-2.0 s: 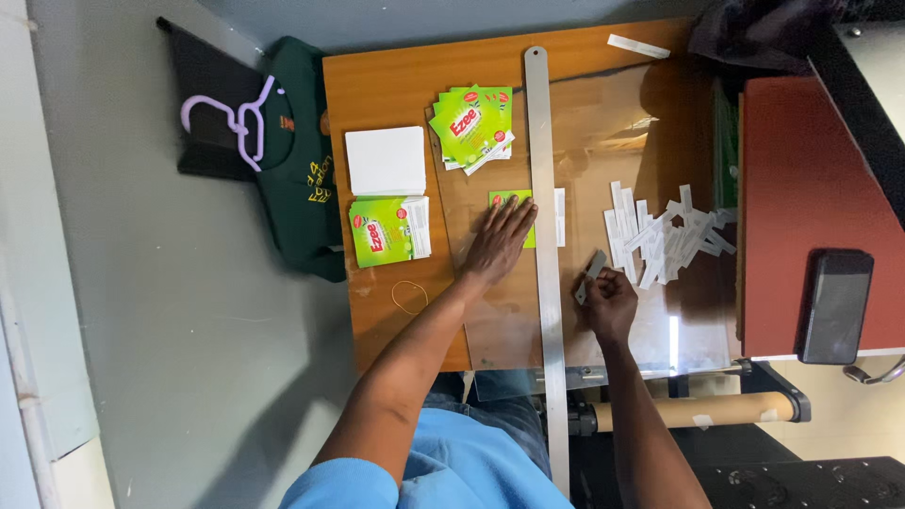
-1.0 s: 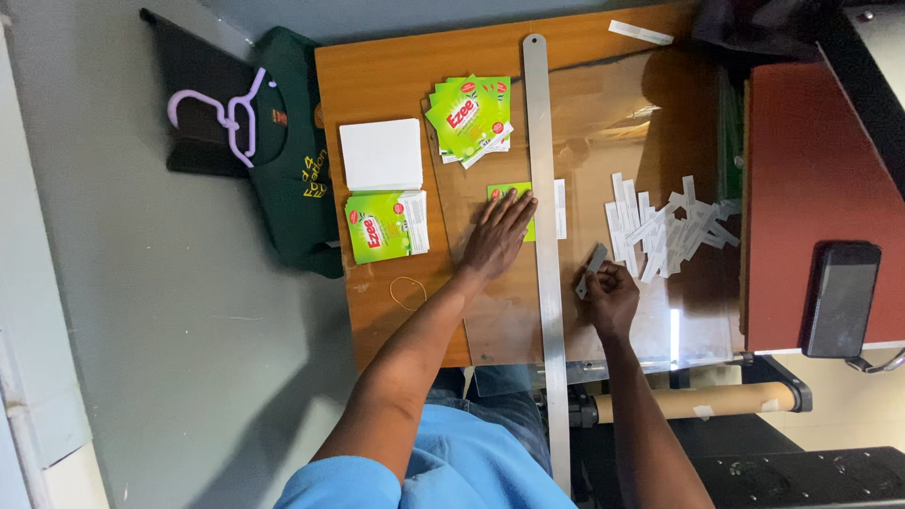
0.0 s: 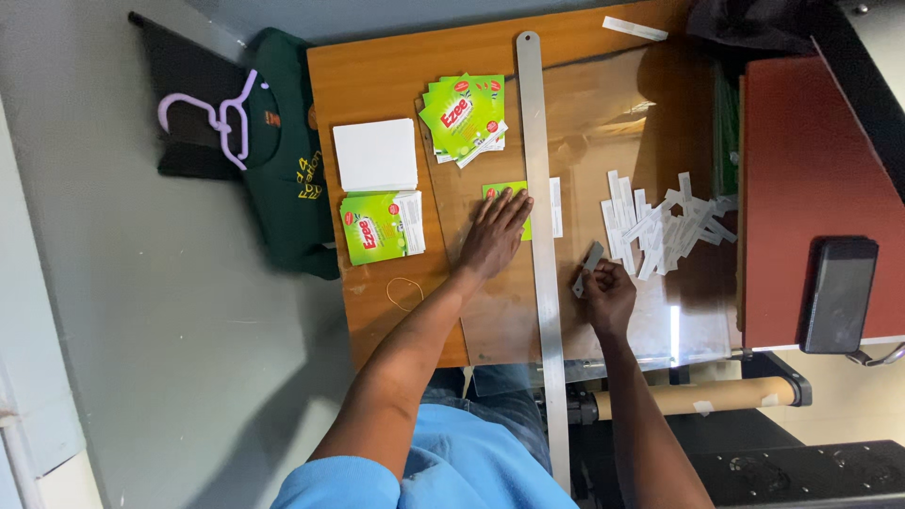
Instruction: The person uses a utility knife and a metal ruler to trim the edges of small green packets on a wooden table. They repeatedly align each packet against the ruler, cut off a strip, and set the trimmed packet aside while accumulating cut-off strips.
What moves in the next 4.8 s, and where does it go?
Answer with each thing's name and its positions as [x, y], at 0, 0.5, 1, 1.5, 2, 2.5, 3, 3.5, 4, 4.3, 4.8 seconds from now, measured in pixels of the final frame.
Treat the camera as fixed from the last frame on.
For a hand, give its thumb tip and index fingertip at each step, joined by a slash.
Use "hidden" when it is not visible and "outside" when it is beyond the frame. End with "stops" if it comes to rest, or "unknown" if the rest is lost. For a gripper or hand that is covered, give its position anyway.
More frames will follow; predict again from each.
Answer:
grey utility knife: [588, 267] [589, 268] [588, 266] [559, 192] [548, 201] [557, 268] [566, 265] [579, 272] stops
green Ezee packet: [516, 209] [515, 209] [514, 211] [517, 212] [516, 212] [515, 212] [511, 214] [483, 222] [447, 118] stops
left hand: [521, 230]/[532, 201] [521, 230]/[532, 202] [543, 249]/[533, 203] [541, 256]/[536, 207] [545, 255]/[540, 205] [547, 256]/[539, 209] [549, 247]/[533, 198] [490, 242]/[501, 215] [450, 151]/[476, 130] [408, 217]/[406, 190] [364, 249]/[375, 235]
right hand: [588, 270]/[596, 266] [588, 271]/[596, 267] [587, 269]/[595, 266] [561, 206]/[561, 180] [548, 205]/[545, 191] [557, 285]/[554, 261] [553, 273]/[566, 253] [579, 277]/[594, 258] stops

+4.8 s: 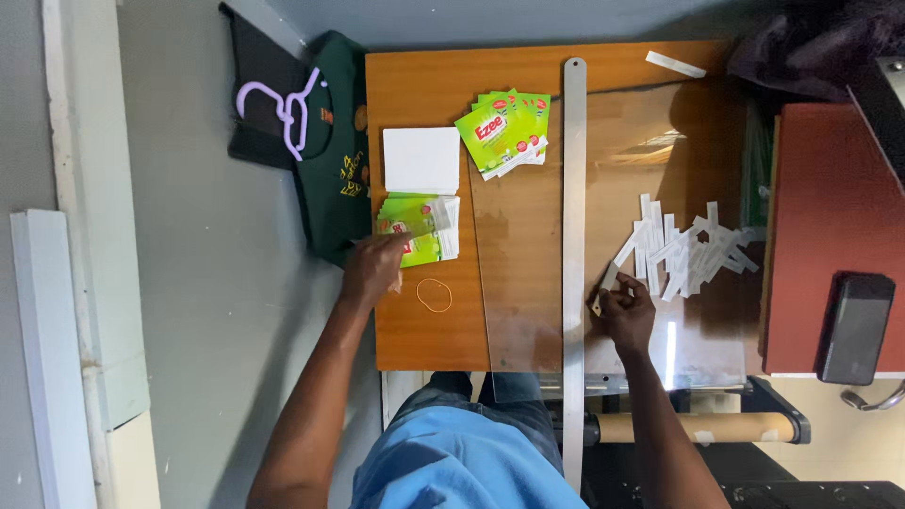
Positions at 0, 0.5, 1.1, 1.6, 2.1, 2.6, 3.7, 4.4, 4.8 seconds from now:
grey utility knife: [605, 286] [605, 286] [606, 287] [605, 286] [604, 286] [605, 286] [607, 286] [609, 227] [589, 195]
green Ezee packet: [420, 226] [539, 218] [554, 214] stops
left hand: [401, 250]/[414, 237] [533, 244]/[538, 246] [554, 236]/[561, 207] [555, 234]/[568, 205] [559, 235]/[569, 206] [558, 235]/[569, 206] [557, 235]/[569, 206] [572, 258]/[572, 200] [573, 261]/[572, 205]
right hand: [605, 291]/[619, 274] [604, 291]/[617, 276] [604, 291]/[618, 274] [604, 290]/[618, 274] [603, 291]/[617, 274] [602, 290]/[616, 274] [605, 291]/[619, 274] [598, 227]/[610, 213] [594, 202]/[590, 181]

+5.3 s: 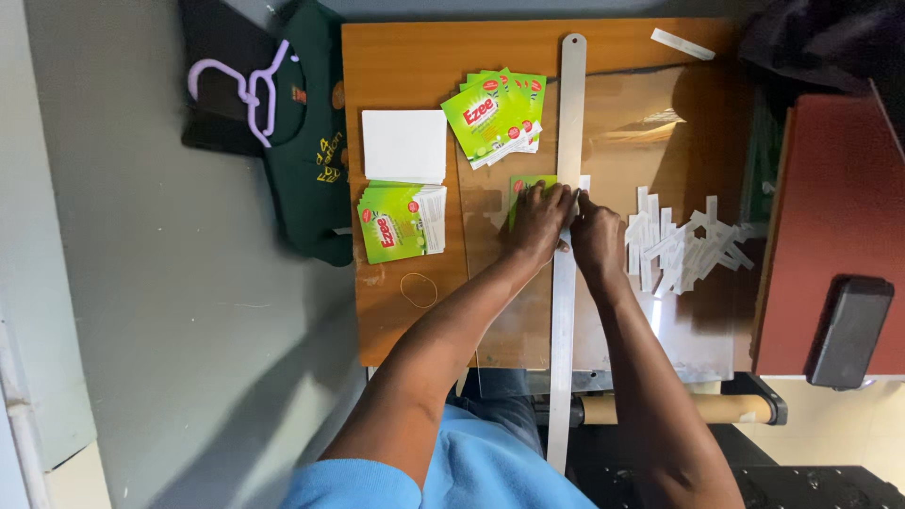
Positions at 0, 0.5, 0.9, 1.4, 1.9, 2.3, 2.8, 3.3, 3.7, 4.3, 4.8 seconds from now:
grey utility knife: [574, 209] [576, 278] [583, 247] [607, 267] [606, 267] stops
green Ezee packet: [542, 205] [540, 204] [537, 211] [498, 234] [480, 119] stops
green Ezee packet: [400, 223] [400, 223] [400, 223] [400, 223] [400, 223] [402, 227] [398, 226] [515, 224] [550, 212] stops
white cut-off strip: hidden [582, 214] [584, 207] [625, 215] stops
left hand: [565, 257]/[568, 190] [567, 251]/[566, 189] [563, 253]/[559, 200] [511, 259]/[517, 235] [480, 145]/[505, 131] [438, 190]/[439, 174] [381, 259]/[393, 242] [513, 250]/[514, 242] [530, 239]/[547, 208] [553, 239]/[562, 207] [556, 243]/[562, 208]
right hand: [580, 215]/[577, 194] [576, 292]/[577, 271] [585, 262]/[589, 237] [603, 281]/[614, 263] [607, 279]/[614, 264] [605, 278]/[613, 263] [604, 277]/[611, 263] [605, 279]/[608, 279] stops

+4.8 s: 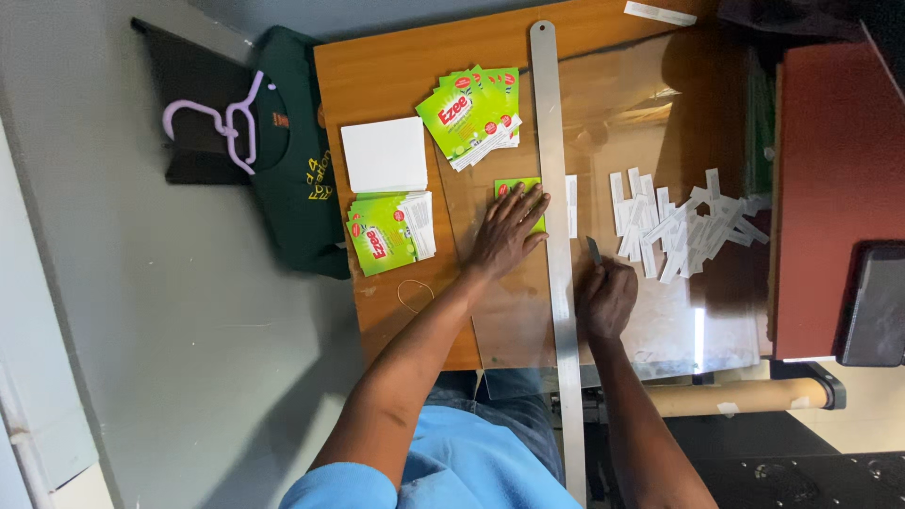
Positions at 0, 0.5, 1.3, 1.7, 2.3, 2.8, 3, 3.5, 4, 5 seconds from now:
grey utility knife: [594, 253] [595, 255] [594, 254] [593, 254] [593, 252] [577, 194] [566, 184] [558, 219] [572, 273] [569, 272]
left hand: [547, 235]/[549, 198] [549, 233]/[550, 197] [550, 233]/[550, 197] [549, 232]/[549, 197] [556, 249]/[547, 201] [549, 217]/[551, 186] [557, 226]/[555, 183] [546, 211]/[550, 185] [569, 248]/[555, 184] [581, 242]/[559, 183]
right hand: [603, 266]/[604, 269] [602, 265]/[603, 263] [600, 265]/[604, 266] [599, 265]/[603, 267] [599, 264]/[603, 266] [584, 203]/[591, 184] [573, 192]/[564, 168] [567, 222]/[558, 204] [572, 290]/[572, 264] [574, 288]/[571, 264]

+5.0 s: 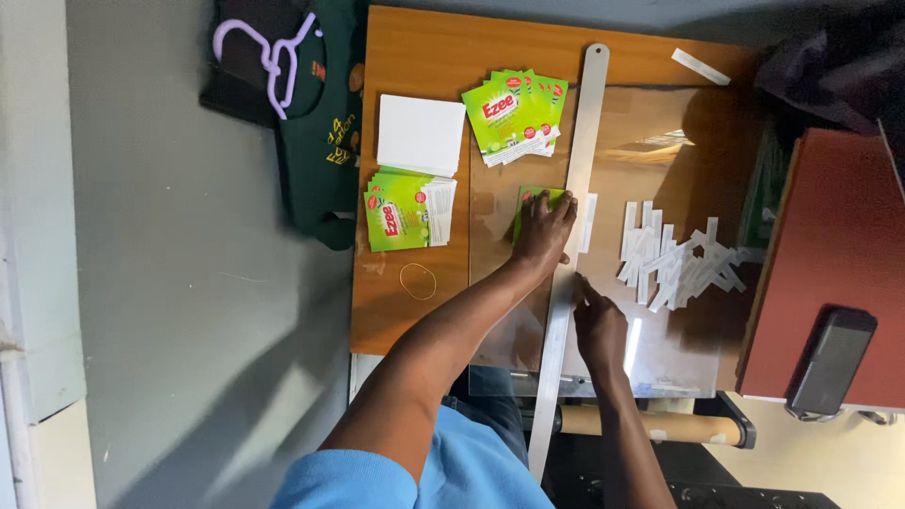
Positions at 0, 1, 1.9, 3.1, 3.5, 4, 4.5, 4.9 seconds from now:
grey utility knife: [578, 288] [597, 264] [589, 276] stops
green Ezee packet: [549, 218] [545, 224] [502, 133] stops
green Ezee packet: [407, 213] [407, 213] [407, 213] [452, 234] [527, 237] [541, 229] [551, 224] [553, 222]
left hand: [587, 262]/[578, 203] [560, 273]/[563, 211] [481, 170]/[519, 136] [473, 225]/[479, 199] [539, 211]/[541, 200] [551, 209]/[552, 195] [558, 237]/[568, 210] [555, 234]/[570, 211]
right hand: [581, 304]/[581, 281] [593, 277]/[604, 264] [594, 289]/[596, 278] [596, 289]/[596, 288] stops

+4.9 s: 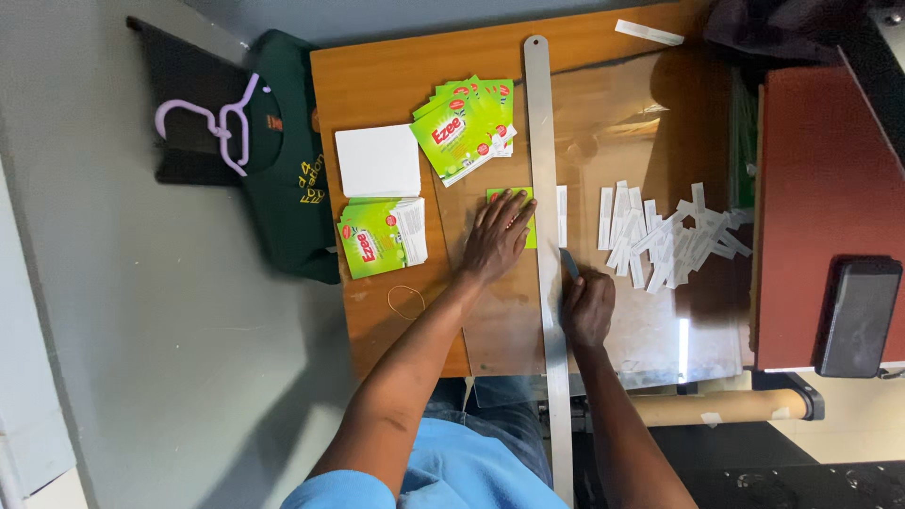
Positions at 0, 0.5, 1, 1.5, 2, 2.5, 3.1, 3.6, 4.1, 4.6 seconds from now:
grey utility knife: [570, 266] [570, 264] [571, 263] [571, 262] [572, 262] [571, 261] [571, 261] [570, 262] [576, 264] [572, 202]
left hand: [527, 229]/[535, 203] [531, 228]/[536, 203] [534, 229]/[537, 203] [533, 229]/[538, 203] [533, 229]/[538, 203] [534, 229]/[538, 203] [533, 229]/[538, 202] [531, 228]/[537, 204] [548, 255]/[539, 202] [544, 244]/[542, 196]
right hand: [581, 278]/[581, 280] [580, 275]/[583, 275] [581, 275]/[583, 279] [580, 273]/[582, 277] [579, 273]/[581, 276] [580, 271]/[583, 277] [580, 272]/[582, 278] [580, 273]/[581, 278] [581, 270]/[583, 269] [581, 210]/[586, 222]

